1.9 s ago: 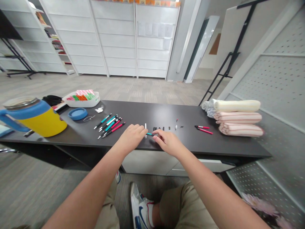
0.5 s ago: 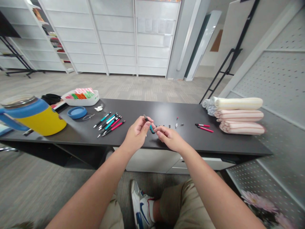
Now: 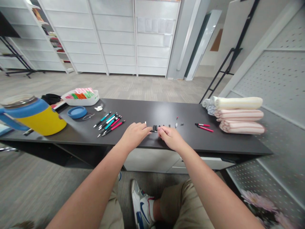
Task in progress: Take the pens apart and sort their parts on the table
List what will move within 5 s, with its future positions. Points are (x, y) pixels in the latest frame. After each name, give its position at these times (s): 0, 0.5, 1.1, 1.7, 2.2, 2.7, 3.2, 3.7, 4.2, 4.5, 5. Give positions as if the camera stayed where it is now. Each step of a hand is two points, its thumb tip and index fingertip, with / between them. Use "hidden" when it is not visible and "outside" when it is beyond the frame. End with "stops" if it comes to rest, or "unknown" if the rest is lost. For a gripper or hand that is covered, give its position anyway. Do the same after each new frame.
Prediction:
small metal pen tip: hidden hidden hidden hidden hidden (159, 129) (188, 130) (185, 124) stops
right hand: (158, 129)/(161, 138) (157, 130)/(160, 139) (157, 132)/(156, 133) (157, 132)/(156, 131) (157, 131)/(156, 134) (159, 130)/(159, 129) (190, 133)/(189, 133) (186, 127)/(186, 125) (186, 124)/(186, 123) (159, 131)/(160, 135) (156, 131)/(159, 137)

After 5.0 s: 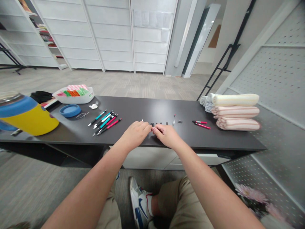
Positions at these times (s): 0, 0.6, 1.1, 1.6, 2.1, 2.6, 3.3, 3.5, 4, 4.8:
teal pen barrel: hidden hidden hidden (147, 137) (147, 138) (143, 139) (132, 119) (134, 123) (150, 127) (146, 122)
black pen tube: hidden hidden hidden hidden hidden (147, 138) (136, 114) (140, 114) (159, 122) (154, 120)
left hand: (148, 131)/(149, 131) (151, 132)/(148, 132) (148, 137)/(145, 137) (146, 139)/(143, 141) (147, 141)/(138, 146) (142, 141)/(132, 146) (133, 122)/(134, 127) (141, 125)/(138, 126) (158, 136)/(157, 125) (149, 129)/(147, 123)
right hand: (152, 129)/(156, 135) (153, 129)/(155, 135) (150, 135)/(154, 139) (150, 137)/(153, 143) (149, 139)/(153, 144) (149, 140)/(152, 143) (160, 122)/(157, 126) (161, 122)/(157, 124) (158, 126)/(163, 123) (163, 119)/(164, 122)

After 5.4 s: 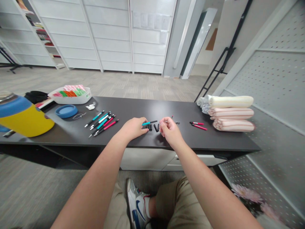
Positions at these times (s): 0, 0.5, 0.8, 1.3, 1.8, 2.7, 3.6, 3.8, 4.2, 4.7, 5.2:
teal pen barrel: (146, 124) (145, 125) (145, 123) (149, 127) (149, 128) (146, 128) (148, 130) (148, 130) (148, 130) (148, 130) (142, 127)
black pen tube: (153, 122) (153, 122) (153, 121) (154, 127) (153, 128) (152, 128) hidden hidden hidden hidden (154, 127)
left hand: (148, 130)/(147, 124) (148, 130)/(147, 126) (150, 130)/(147, 123) (149, 131)/(147, 128) (149, 129)/(144, 133) (146, 129)/(142, 130) (147, 131)/(143, 131) (147, 132)/(143, 132) (147, 132)/(144, 132) (147, 131)/(143, 132) (140, 128)/(142, 127)
right hand: (160, 122)/(161, 124) (160, 122)/(161, 124) (160, 121)/(160, 121) (157, 123)/(160, 134) (155, 125)/(157, 135) (152, 129)/(151, 127) (151, 131)/(150, 129) (152, 130)/(150, 134) (152, 129)/(151, 136) (152, 129)/(151, 134) (154, 128)/(154, 127)

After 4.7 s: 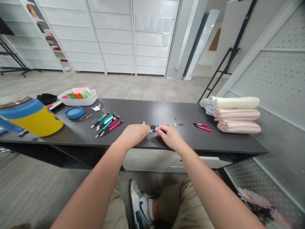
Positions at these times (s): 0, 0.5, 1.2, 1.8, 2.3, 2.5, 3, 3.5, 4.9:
teal pen barrel: (152, 130) (146, 128) (143, 127) (143, 126) (148, 128) (148, 129) (148, 129) (143, 126) (141, 127)
black pen tube: hidden (158, 127) (162, 125) (161, 126) (161, 127) (161, 127) (160, 128) (164, 126) (163, 129)
left hand: (151, 132)/(147, 132) (145, 129)/(146, 128) (142, 128)/(146, 127) (148, 128)/(147, 126) (153, 129)/(152, 130) (153, 131)/(152, 130) (152, 131)/(152, 131) (148, 126)/(147, 127) (145, 127)/(143, 130)
right hand: (156, 130)/(155, 134) (158, 129)/(157, 128) (160, 126)/(159, 125) (159, 127)/(159, 126) (158, 129)/(157, 128) (158, 129)/(157, 128) (157, 131)/(156, 129) (160, 126)/(160, 125) (162, 129)/(161, 128)

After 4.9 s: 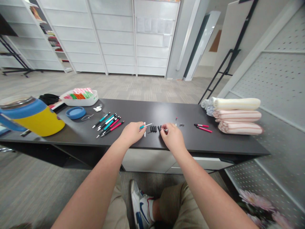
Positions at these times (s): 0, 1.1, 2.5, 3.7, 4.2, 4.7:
teal pen barrel: (142, 127) (145, 130) (149, 129) (158, 131) stops
white ink refill: (148, 125) (152, 129) (156, 126) (164, 127) stops
left hand: (147, 127)/(144, 131) (149, 132)/(149, 132) (157, 128)/(156, 130) (164, 132)/(165, 133) stops
right hand: (163, 129)/(162, 129) (177, 122)/(173, 126) (171, 128)/(173, 131) (171, 129)/(167, 125) stops

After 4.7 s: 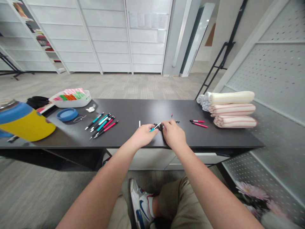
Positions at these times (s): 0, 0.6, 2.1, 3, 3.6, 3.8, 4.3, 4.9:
teal pen barrel: (152, 130) (153, 130) (144, 130) (139, 122) (129, 123) (131, 122) (128, 126) (135, 124)
white ink refill: (158, 126) (159, 126) (162, 126) (154, 126) (135, 133) (132, 133) (134, 127) (139, 129)
left hand: (158, 130)/(159, 130) (159, 131)/(159, 132) (152, 130)/(154, 134) (148, 120)/(148, 121) (134, 122)/(131, 126) (137, 121)/(134, 123) (130, 131)/(129, 133) (139, 127)/(137, 130)
right hand: (165, 127)/(162, 124) (165, 129)/(162, 129) (171, 122)/(169, 124) (160, 131)/(160, 132) (160, 130)/(160, 133) stops

